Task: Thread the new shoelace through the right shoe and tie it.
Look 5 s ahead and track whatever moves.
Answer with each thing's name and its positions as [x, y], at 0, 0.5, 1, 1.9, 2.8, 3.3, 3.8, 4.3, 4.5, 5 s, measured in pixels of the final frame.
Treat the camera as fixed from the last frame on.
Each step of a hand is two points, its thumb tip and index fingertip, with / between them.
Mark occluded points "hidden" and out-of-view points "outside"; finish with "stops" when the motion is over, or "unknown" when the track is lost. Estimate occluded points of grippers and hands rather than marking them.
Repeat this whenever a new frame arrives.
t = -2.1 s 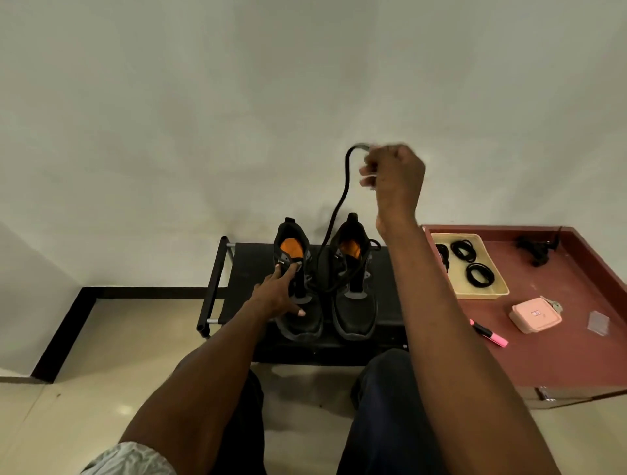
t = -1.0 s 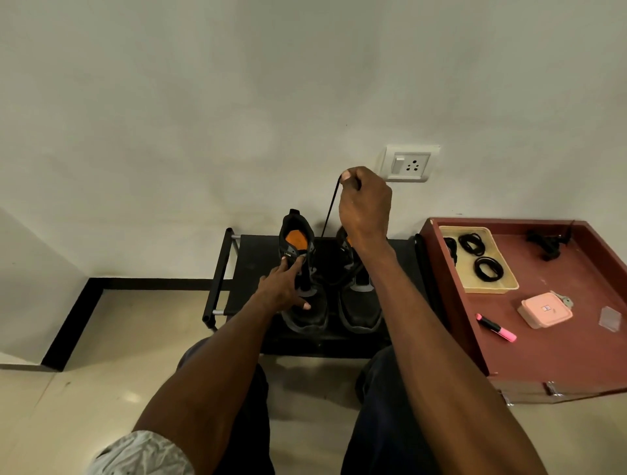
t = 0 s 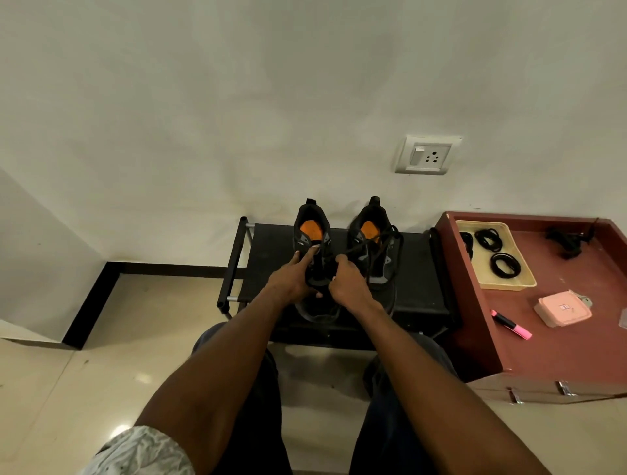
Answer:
black shoelace: [335, 259] [316, 265] [341, 262] [318, 258] [312, 254] [309, 258] stops
left hand: [319, 296]/[316, 244] [299, 269]/[289, 263] [267, 251]/[275, 252] [300, 264]/[301, 260] [298, 263]/[296, 259] [310, 275]/[306, 262] [310, 276]/[303, 261] [309, 276]/[303, 261] [310, 274]/[305, 261] [296, 258]/[302, 260]
right hand: [334, 283]/[335, 267] [319, 260]/[307, 257] [383, 236]/[375, 235] [320, 264]/[315, 248] [329, 254]/[324, 261] [321, 254]/[321, 258] [325, 263]/[319, 266] [317, 263]/[317, 259] [320, 264]/[317, 257] [328, 257]/[316, 240]

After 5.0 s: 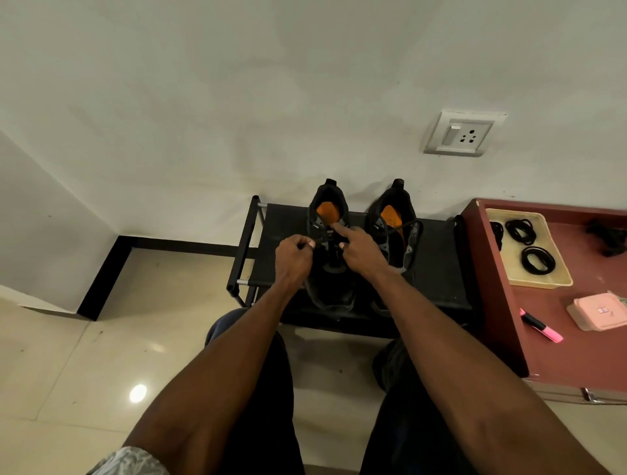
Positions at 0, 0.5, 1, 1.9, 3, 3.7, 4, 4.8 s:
black shoelace: [325, 245] [305, 148] [325, 241] [315, 184] [347, 207] [336, 232] [334, 235] [314, 235]
left hand: [310, 243]/[316, 246] [265, 55]/[269, 49] [320, 257]/[315, 252] [294, 140]/[301, 142] [315, 223]/[322, 227] [300, 235]/[304, 235] [316, 232]/[316, 230] [310, 240]/[311, 231]
right hand: [344, 244]/[332, 224] [348, 239]/[336, 220] [352, 243]/[334, 221] [330, 242]/[338, 223] [382, 195]/[381, 198] [382, 232]/[381, 237] [329, 236]/[323, 232] [331, 236]/[332, 241]

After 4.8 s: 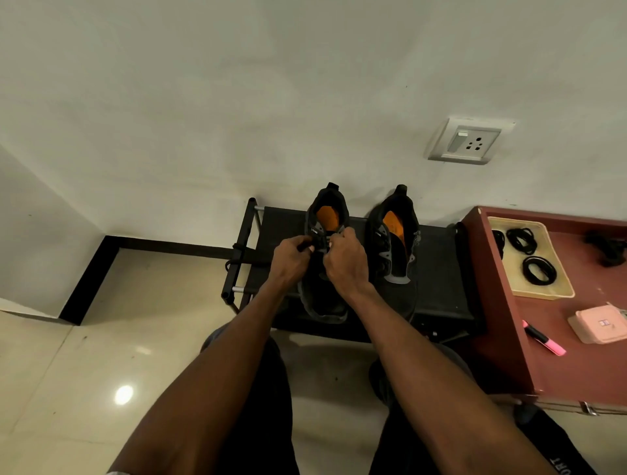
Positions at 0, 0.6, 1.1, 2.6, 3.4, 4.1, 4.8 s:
black shoelace: [313, 241] [312, 242] [314, 242] [313, 156] [311, 233] [301, 155] [299, 235]
left hand: [310, 247]/[310, 237] [311, 247]/[311, 238] [311, 249]/[314, 238] [259, 69]/[266, 70] [302, 245]/[302, 246] [260, 68]/[258, 63] [289, 204]/[291, 199]
right hand: [332, 243]/[332, 248] [328, 245]/[324, 252] [325, 246]/[320, 247] [348, 234]/[342, 241] [342, 234]/[331, 237] [350, 241]/[342, 249] [340, 238]/[329, 223]

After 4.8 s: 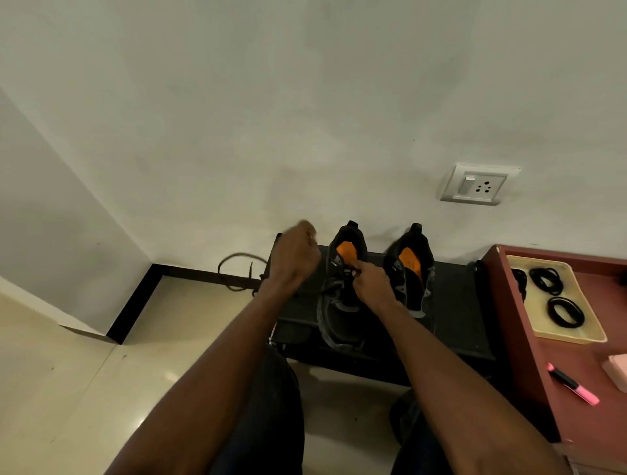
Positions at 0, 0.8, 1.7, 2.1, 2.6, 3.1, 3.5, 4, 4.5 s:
black shoelace: [318, 266] [345, 303] [347, 279] [333, 286] [337, 291] [338, 282] [348, 288] [347, 279] [352, 289]
left hand: [310, 239]/[313, 235] [335, 334]/[339, 339] [338, 279]/[335, 259] [300, 259]/[304, 258] [336, 279]/[340, 280] [302, 269]/[295, 256] [343, 284]/[347, 285] [338, 277]/[340, 274] [341, 278]/[342, 274]
right hand: [358, 272]/[348, 258] [354, 293]/[355, 287] [363, 283]/[357, 270] [366, 298]/[363, 300] [336, 295]/[332, 281] [362, 285]/[362, 287] [358, 285]/[358, 288] [361, 278]/[353, 289] [357, 293]/[363, 292]

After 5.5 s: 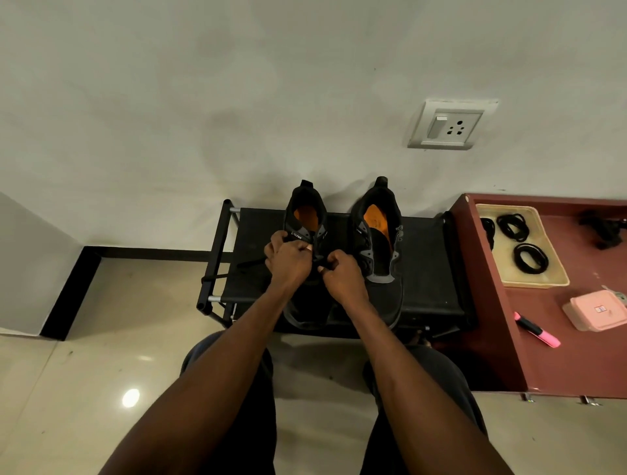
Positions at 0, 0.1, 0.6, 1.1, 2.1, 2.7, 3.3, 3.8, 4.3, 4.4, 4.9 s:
black shoelace: [315, 261] [315, 260] [321, 261] [314, 253] [329, 231] [338, 201] [343, 192] [321, 247] [308, 187] [306, 190] [308, 233]
left hand: [307, 249]/[311, 250] [305, 246]/[303, 243] [313, 249]/[315, 248] [310, 278]/[283, 231] [311, 280]/[269, 241] [312, 282]/[273, 244] [313, 282]/[275, 245] [281, 260]/[272, 260] [284, 222]/[289, 209] [254, 212]/[257, 217] [307, 227]/[309, 222]
right hand: [318, 267]/[324, 260] [317, 266]/[324, 260] [319, 267]/[325, 262] [320, 250]/[317, 251] [356, 227]/[365, 200] [367, 168]/[353, 175] [378, 143]/[367, 157] [290, 248]/[286, 265] [319, 174]/[322, 172] [356, 170]/[357, 167] [303, 225]/[314, 232]

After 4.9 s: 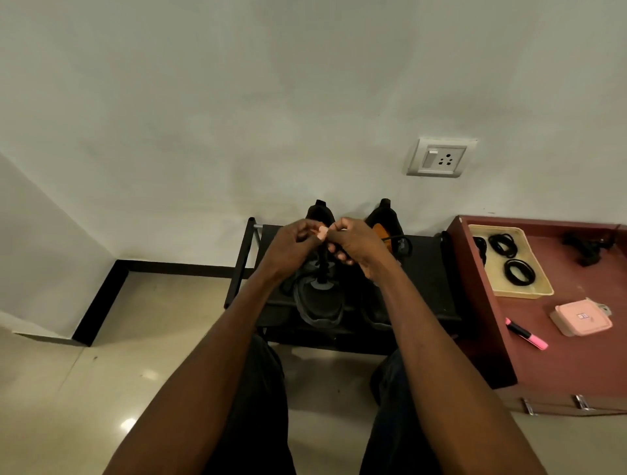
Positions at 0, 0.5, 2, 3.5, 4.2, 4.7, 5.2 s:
black shoelace: [325, 238] [326, 249] [335, 259] [354, 190] [335, 251] [350, 201] [368, 210]
left hand: [324, 233]/[325, 230] [325, 249]/[328, 237] [322, 253]/[323, 251] [329, 285]/[314, 230] stops
right hand: [321, 231]/[330, 237] [329, 242]/[332, 246] [333, 261]/[338, 254] [387, 139]/[387, 138] [344, 248]/[338, 251] [377, 172]/[370, 171] [404, 187]/[415, 169]

